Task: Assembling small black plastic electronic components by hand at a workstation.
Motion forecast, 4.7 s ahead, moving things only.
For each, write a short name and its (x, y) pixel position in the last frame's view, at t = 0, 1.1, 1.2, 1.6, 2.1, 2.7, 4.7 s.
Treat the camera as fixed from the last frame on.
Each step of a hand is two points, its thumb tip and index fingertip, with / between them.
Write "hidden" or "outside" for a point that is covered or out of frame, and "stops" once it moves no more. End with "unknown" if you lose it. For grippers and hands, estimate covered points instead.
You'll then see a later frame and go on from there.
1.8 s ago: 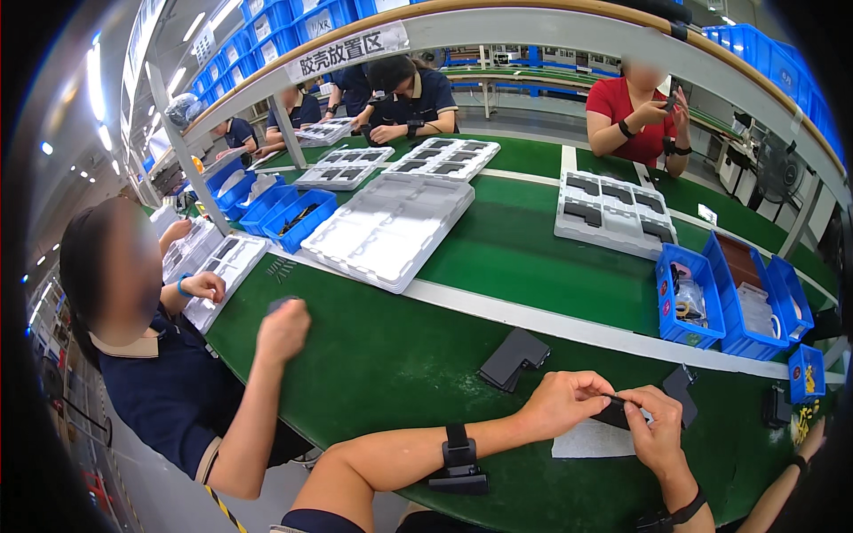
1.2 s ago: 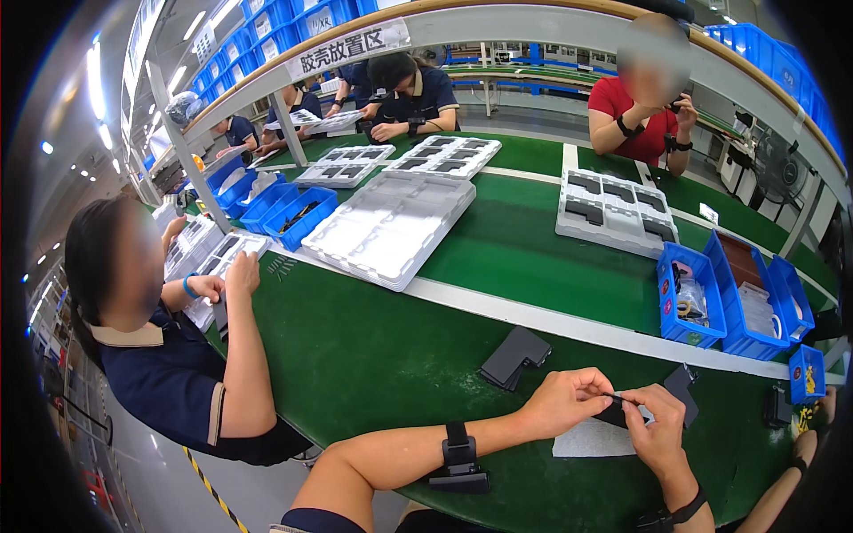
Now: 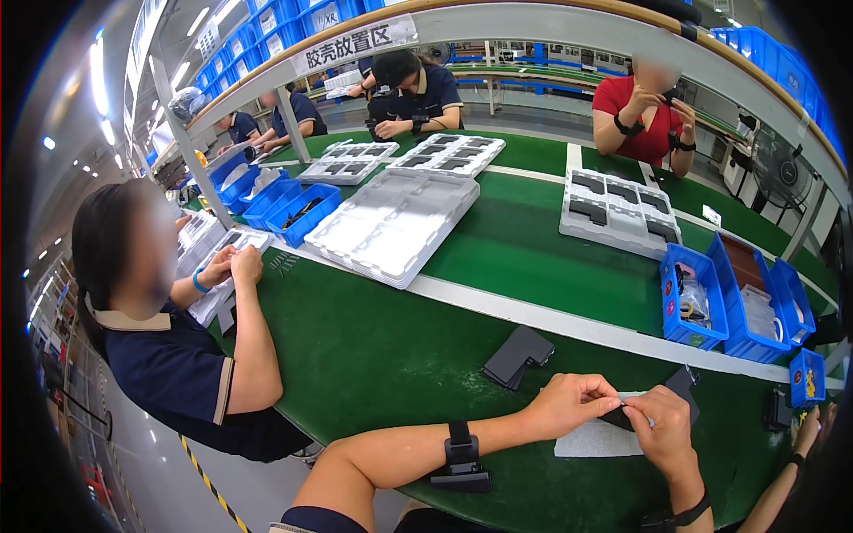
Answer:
black L-shaped plastic part: (620, 416) (612, 412) (614, 413) (617, 414) (616, 415) (610, 409) (538, 344)
left hand: (615, 402)/(612, 402) (616, 403)/(613, 402) (616, 404)/(613, 402) (617, 401)/(610, 401) (616, 403)/(612, 400) (615, 396)/(609, 395) (539, 360)/(544, 338)
right hand: (627, 409)/(630, 404) (629, 407)/(630, 405) (629, 408)/(630, 405) (627, 407)/(628, 403) (627, 406)/(627, 400) (625, 404)/(623, 392) (673, 402)/(688, 379)

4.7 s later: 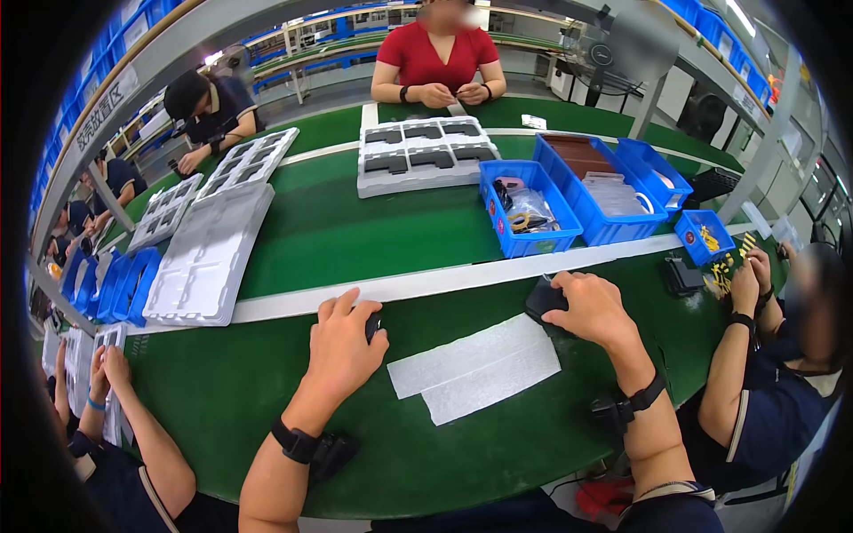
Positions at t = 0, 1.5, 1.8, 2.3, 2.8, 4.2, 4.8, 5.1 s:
black L-shaped plastic part: (365, 324) (344, 337) stops
black L-shaped plastic part: (545, 300) (473, 366) (482, 364) (486, 372) (482, 372) (479, 359) (458, 357) (442, 363)
left hand: (380, 337)/(376, 312) (445, 356)/(448, 349) (443, 351)/(448, 348) (458, 364)/(462, 357) (458, 362)/(459, 361) (442, 356)/(439, 355) (452, 353)/(452, 339) (445, 343)/(445, 315)
right hand: (551, 316)/(557, 288) (475, 357)/(468, 349) (480, 347)/(468, 335) (479, 367)/(475, 361) (477, 362)/(483, 361) (459, 362)/(457, 345) (473, 351)/(476, 346) (475, 350)/(472, 346)

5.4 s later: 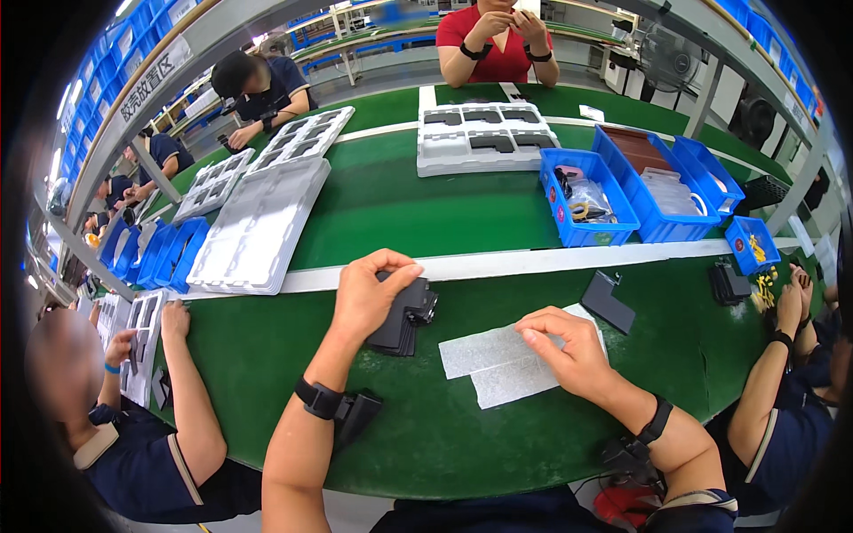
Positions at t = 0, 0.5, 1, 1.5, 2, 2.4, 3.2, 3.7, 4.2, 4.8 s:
black L-shaped plastic part: (404, 304) (443, 307) stops
black L-shaped plastic part: (606, 302) (594, 292) (589, 287) (514, 332) (518, 346) (523, 344) (519, 341) (524, 345) (520, 347) (515, 349)
left hand: (418, 269)/(414, 267) (430, 320)/(444, 296) (423, 306)/(431, 282) (493, 333)/(490, 312) (495, 339)/(492, 331) (496, 340)/(494, 331) (485, 331)/(492, 323) (494, 333)/(495, 326) (494, 339)/(496, 334) (481, 333)/(482, 327)
right hand: (528, 334)/(522, 331) (585, 312)/(600, 291) (589, 312)/(603, 281) (522, 341)/(526, 332) (510, 344)/(513, 333) (516, 338)/(518, 322) (524, 339)/(518, 330) (519, 335)/(518, 333) (515, 345)/(515, 338) (508, 336)/(509, 334)

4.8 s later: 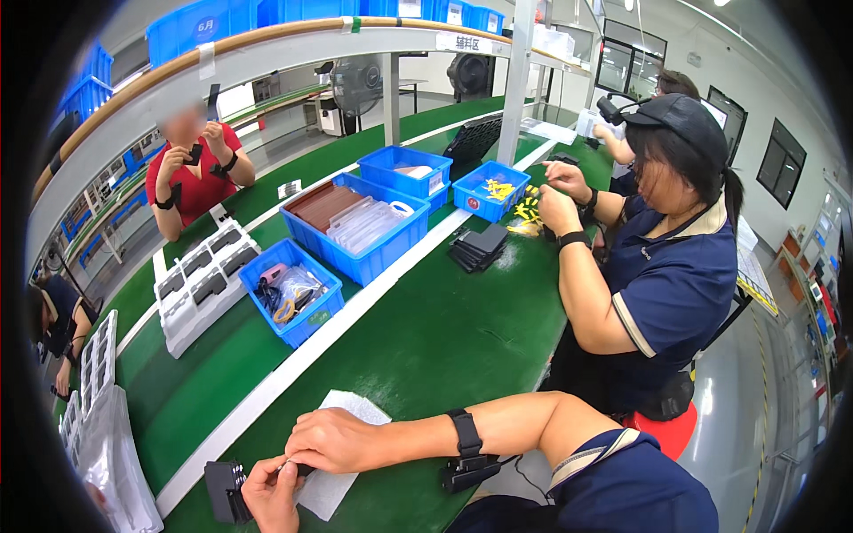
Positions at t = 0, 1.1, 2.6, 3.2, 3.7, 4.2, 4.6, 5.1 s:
black L-shaped plastic part: (304, 468) (295, 459) (231, 470) (203, 520) outside stops
small pile of black plastic parts: (228, 494) (228, 494) (233, 474) (208, 524) outside stops
thick stack of black plastic parts: (477, 248) (477, 248) (477, 248) (477, 248) (471, 252) (395, 331) (368, 350) (364, 351)
white paper sheet: (339, 456) (339, 456) (339, 456) (339, 456) (334, 459) (355, 443) (358, 437) (361, 438)
left hand: (287, 464)/(286, 457) (285, 460)/(278, 448) (241, 481)/(229, 459) outside/(167, 515) (294, 498)/(276, 469) (312, 465)/(301, 443) stops
right hand: (298, 458)/(300, 454) (300, 454)/(302, 446) (298, 457)/(298, 452) (487, 218)/(503, 203) (486, 228)/(492, 233) (408, 305)/(411, 310) (392, 376)/(354, 317) (386, 372)/(341, 326)

